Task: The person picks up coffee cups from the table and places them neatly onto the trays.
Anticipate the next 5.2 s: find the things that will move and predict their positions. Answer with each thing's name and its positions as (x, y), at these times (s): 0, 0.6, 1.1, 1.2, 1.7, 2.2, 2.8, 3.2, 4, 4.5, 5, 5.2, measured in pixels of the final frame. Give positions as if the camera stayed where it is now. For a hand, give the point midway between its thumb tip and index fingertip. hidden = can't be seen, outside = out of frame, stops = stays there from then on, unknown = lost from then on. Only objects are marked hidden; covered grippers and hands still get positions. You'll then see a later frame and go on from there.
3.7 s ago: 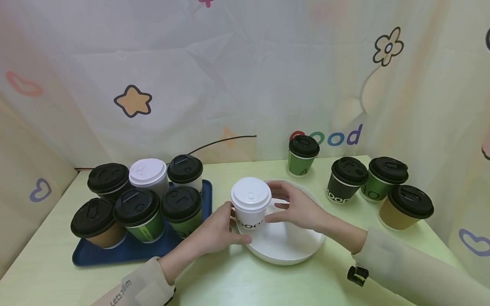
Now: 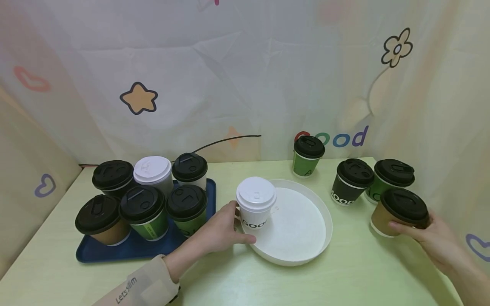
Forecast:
brown paper cup with black lid: (398, 212) (361, 203) (319, 193) (313, 191) (289, 189) (282, 186) (276, 182) stops
right hand: (386, 209) (353, 201) (315, 192) (309, 191) (286, 189) (279, 188) (275, 186) (275, 184) (291, 190) (310, 192) (332, 199) (339, 201)

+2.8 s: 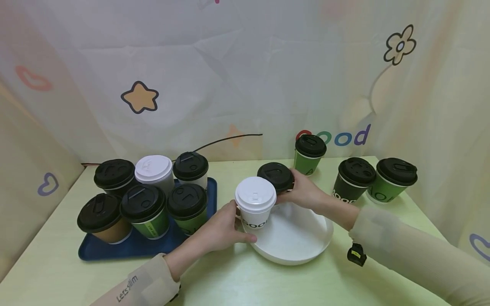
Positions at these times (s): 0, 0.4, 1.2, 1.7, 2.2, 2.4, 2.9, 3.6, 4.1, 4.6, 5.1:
black paper cup with white lettering: (353, 180) (353, 180) (353, 180) (353, 180) (353, 180) (353, 180) (353, 180) (349, 179) (348, 178) (341, 174) (320, 182)
right hand: (276, 185) (276, 183) (292, 189) (311, 191) (333, 199) (340, 200) (341, 189) (337, 175) (336, 176) (328, 174) (312, 182)

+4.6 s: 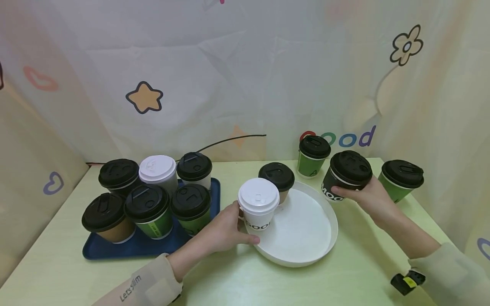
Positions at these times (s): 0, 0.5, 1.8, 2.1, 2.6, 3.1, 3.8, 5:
white paper cup with white lid: (259, 206) (259, 206) (259, 206) (259, 206) (259, 206) (261, 210) (272, 225) (300, 234)
brown paper cup with black lid: (277, 181) (277, 181) (277, 181) (277, 181) (277, 181) (272, 182) (261, 193) (262, 214)
black paper cup with white lettering: (346, 176) (325, 183) (311, 186) (310, 186) (311, 186) (306, 184) (290, 178) (271, 179)
left hand: (257, 216) (257, 216) (257, 216) (256, 217) (256, 217) (252, 218) (244, 211) (258, 220)
right hand: (332, 175) (316, 184) (306, 185) (309, 189) (325, 208) (324, 207) (315, 192) (302, 183)

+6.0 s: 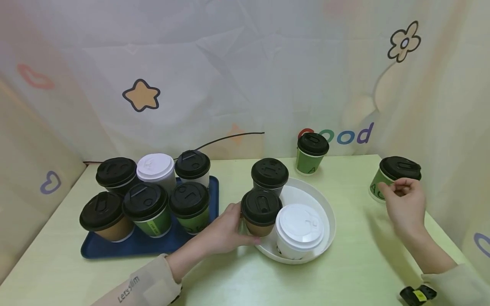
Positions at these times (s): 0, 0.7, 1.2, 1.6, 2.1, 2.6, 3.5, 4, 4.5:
green paper cup with black lid: (394, 177) (394, 177) (395, 179) (392, 177) (378, 170) (346, 171) (308, 183) (305, 180) (304, 180)
right hand: (379, 181) (396, 173) (380, 171) (377, 169) (364, 166) (337, 167) (304, 179) (303, 172) (304, 177)

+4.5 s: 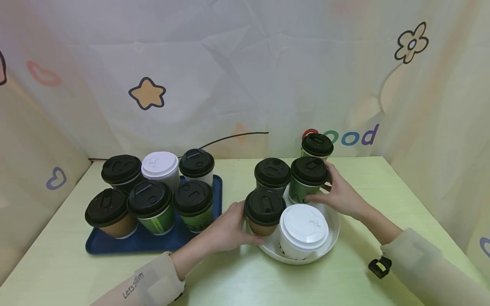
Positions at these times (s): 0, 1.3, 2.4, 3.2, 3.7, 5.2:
white paper cup with white lid: (303, 232) (316, 230) (321, 228) stops
brown paper cup with black lid: (264, 212) (272, 222) (277, 226) stops
black paper cup with white lettering: (272, 177) (265, 184) (263, 188) stops
green paper cup with black lid: (308, 180) (295, 176) stops
green paper cup with black lid: (316, 148) (316, 148) (316, 148) (316, 151) (321, 156) (327, 188)
left hand: (262, 218) (246, 206) (253, 210) stops
right hand: (308, 178) (313, 189) (322, 153) (316, 150) (319, 154) (330, 189)

